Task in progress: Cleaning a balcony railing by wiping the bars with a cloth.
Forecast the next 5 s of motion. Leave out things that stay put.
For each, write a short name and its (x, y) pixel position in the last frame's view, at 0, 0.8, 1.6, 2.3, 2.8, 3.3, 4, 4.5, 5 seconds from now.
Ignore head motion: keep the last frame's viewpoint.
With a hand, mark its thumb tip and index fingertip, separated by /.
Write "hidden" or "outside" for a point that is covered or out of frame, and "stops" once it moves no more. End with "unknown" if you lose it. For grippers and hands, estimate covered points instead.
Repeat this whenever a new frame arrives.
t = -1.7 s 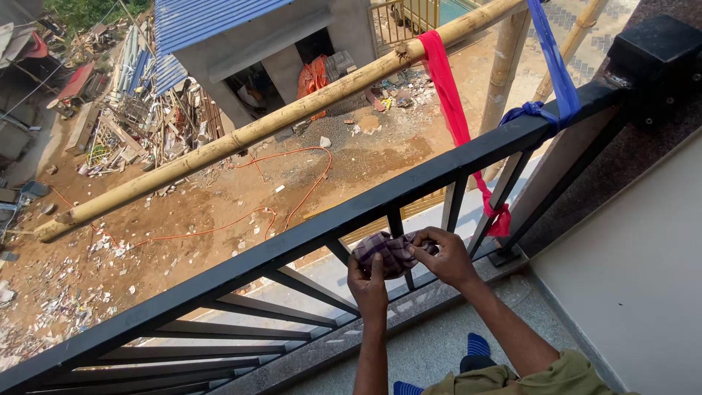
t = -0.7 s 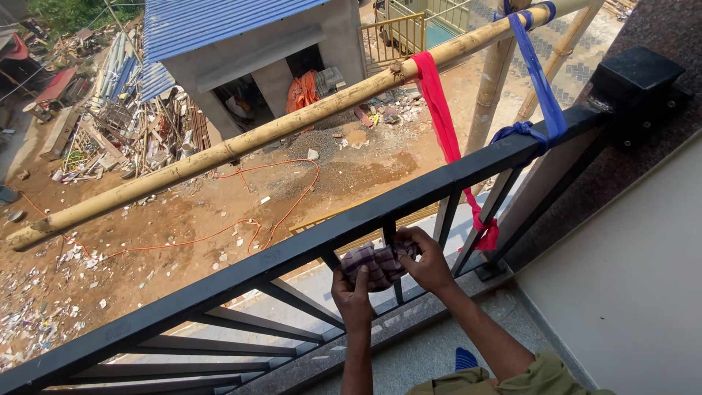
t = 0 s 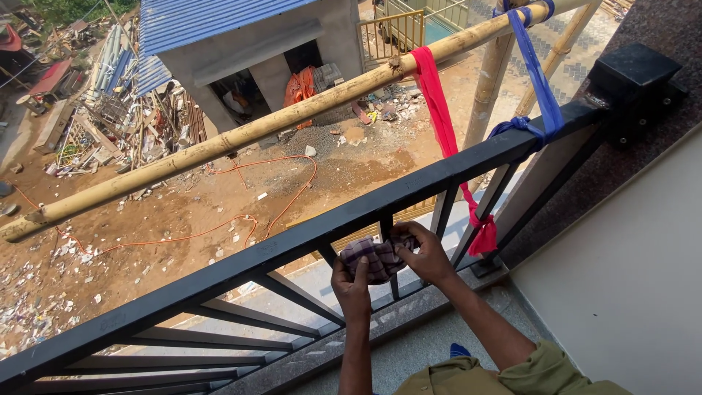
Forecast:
purple checkered cloth: (376, 259) (390, 257) (379, 252) (387, 257) (381, 257) (388, 261) (381, 256) (383, 258) (391, 251)
left hand: (364, 259)/(360, 252) (373, 261)/(366, 250) (359, 261)/(347, 260) (372, 258)/(367, 254) (367, 254)/(360, 250) (378, 264)/(374, 263) (371, 265)/(366, 271) (378, 268)/(371, 262) (382, 258)/(375, 250)
right hand: (397, 248)/(393, 230) (414, 245)/(414, 231) (404, 241)/(397, 231) (406, 238)/(399, 230) (396, 253)/(398, 229) (406, 255)/(402, 243) (408, 251)/(408, 241) (407, 256)/(403, 244) (415, 252)/(409, 235)

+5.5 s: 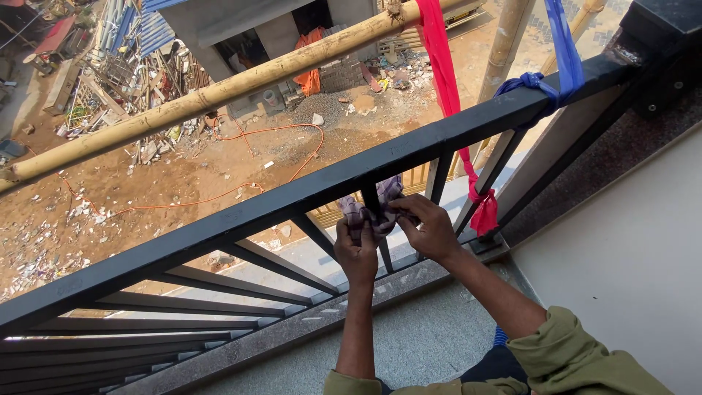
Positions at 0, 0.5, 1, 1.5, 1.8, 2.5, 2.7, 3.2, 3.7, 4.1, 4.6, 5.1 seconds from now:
purple checkered cloth: (373, 217) (382, 222) (375, 219) (385, 229) (374, 220) (382, 225) (373, 209) (375, 206) (383, 198) (381, 216) (388, 237) (390, 247)
left hand: (362, 224)/(356, 218) (373, 227)/(367, 219) (363, 225)/(358, 218) (370, 228)/(364, 221) (350, 229)/(340, 221) (366, 224)/(363, 213) (353, 217)/(346, 205) (355, 221)/(348, 211) (356, 212)/(345, 201) (370, 221)/(371, 215) (376, 232)/(373, 224) (377, 234)/(370, 227)
right hand: (398, 219)/(393, 204) (411, 222)/(403, 208) (400, 221)/(393, 209) (405, 227)/(395, 216) (409, 218)/(405, 208) (411, 229)/(400, 213) (414, 205)/(409, 189) (410, 202)/(409, 185) (405, 204)/(406, 187) (405, 226)/(397, 210) (410, 234)/(404, 224) (414, 236)/(405, 226)

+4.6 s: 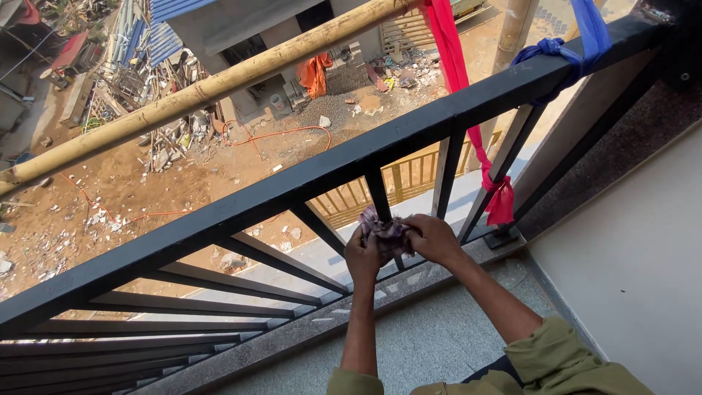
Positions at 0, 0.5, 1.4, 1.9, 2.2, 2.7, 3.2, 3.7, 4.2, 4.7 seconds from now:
purple checkered cloth: (387, 236) (390, 247) (387, 223) (385, 223) (383, 222) (387, 233) (391, 242) (386, 252) (386, 247) (384, 258)
left hand: (374, 232)/(372, 224) (376, 234)/(369, 228) (379, 228)/(374, 219) (382, 236)/(381, 224) (377, 232)/(381, 224) (379, 235)/(371, 227) (380, 246)/(380, 238) (375, 251)/(375, 241) (372, 250)/(367, 237) (374, 257)/(369, 245)
right hand: (409, 232)/(402, 223) (414, 234)/(404, 225) (404, 223)/(398, 214) (406, 228)/(402, 219) (408, 225)/(399, 213) (409, 234)/(406, 224) (407, 238)/(407, 228) (399, 248)/(400, 238) (402, 244)/(400, 234) (401, 256)/(395, 250)

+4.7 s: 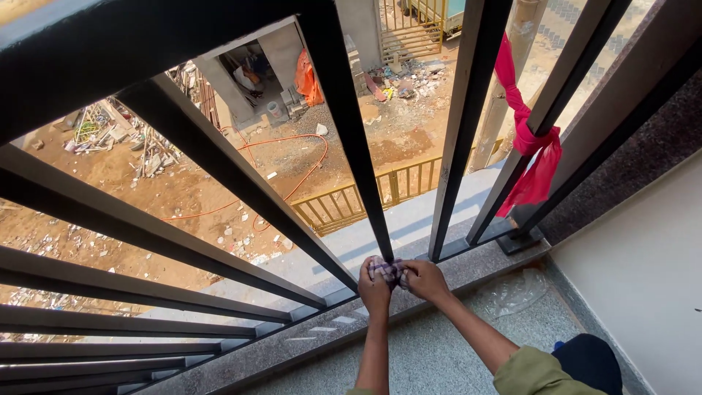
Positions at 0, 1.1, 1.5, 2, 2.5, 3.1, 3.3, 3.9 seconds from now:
purple checkered cloth: (387, 272) (380, 267) (381, 269) (381, 247) (385, 184) (475, 22) (440, 208) (432, 223)
left hand: (376, 270)/(371, 258) (365, 272)/(353, 256) (362, 267)/(355, 252) (360, 251)/(353, 235) (355, 187)/(347, 163) (401, 122)/(385, 87) (393, 167)/(390, 152) (397, 183)/(386, 160)
right hand: (406, 271)/(399, 264) (403, 260)/(399, 242) (397, 267)/(392, 247) (398, 251)/(393, 232) (408, 186)/(406, 160) (529, 43)/outside (463, 164)/(455, 138) (439, 197)/(428, 172)

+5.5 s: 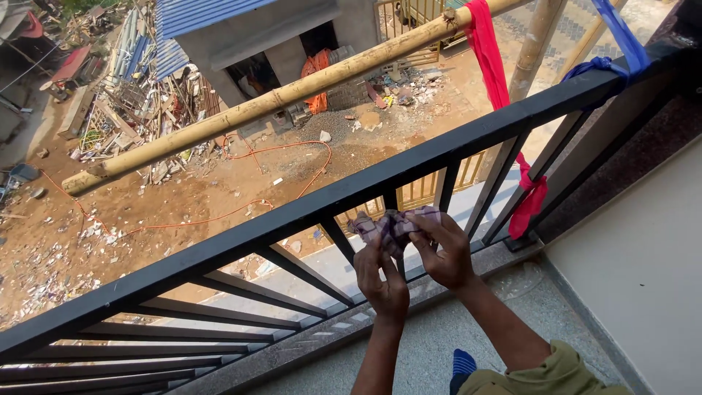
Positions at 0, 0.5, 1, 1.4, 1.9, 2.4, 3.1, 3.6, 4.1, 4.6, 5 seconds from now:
purple checkered cloth: (393, 228) (393, 222) (402, 230) (387, 250) (386, 254) (399, 274) (397, 246) (412, 247) (397, 257) (410, 278) (400, 265)
left hand: (382, 250)/(377, 232) (382, 248)/(372, 222) (396, 254)/(387, 234) (391, 271)/(383, 253) (380, 280)/(370, 259) (391, 293)/(383, 272) (386, 278)/(386, 257) (389, 284)/(384, 262) (391, 289)/(391, 276) (392, 283)/(388, 268) (396, 292)/(388, 266)
right hand: (409, 236)/(403, 215) (418, 232)/(414, 210) (419, 242)/(413, 222) (408, 264)/(405, 255) (413, 279)/(414, 264) (412, 291)/(409, 273) (418, 263)/(420, 245) (417, 274)/(415, 264) (419, 276)/(416, 259) (426, 281)/(419, 272) (427, 276)/(421, 260)

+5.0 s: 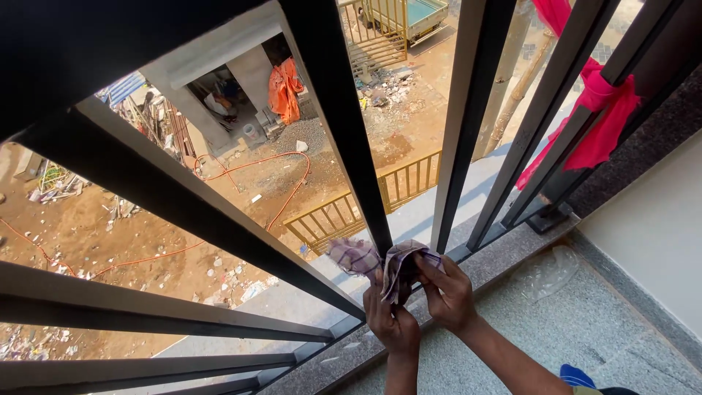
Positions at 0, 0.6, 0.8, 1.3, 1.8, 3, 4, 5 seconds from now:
purple checkered cloth: (389, 264) (402, 287) (394, 303) (391, 290) (386, 287) (326, 145) (362, 139) (333, 113)
left hand: (388, 297)/(375, 267) (390, 305)/(388, 298) (376, 303)/(366, 285) (374, 297)/(366, 274) (367, 286)/(359, 265) (293, 229)/(283, 209) (320, 205)/(305, 176) (302, 200)/(280, 147)
right hand: (423, 275)/(414, 256) (413, 296)/(410, 283) (408, 294)/(399, 283) (413, 279)/(400, 270) (401, 274)/(390, 266) (387, 151)/(391, 126) (422, 121)/(417, 80) (432, 75)/(428, 20)

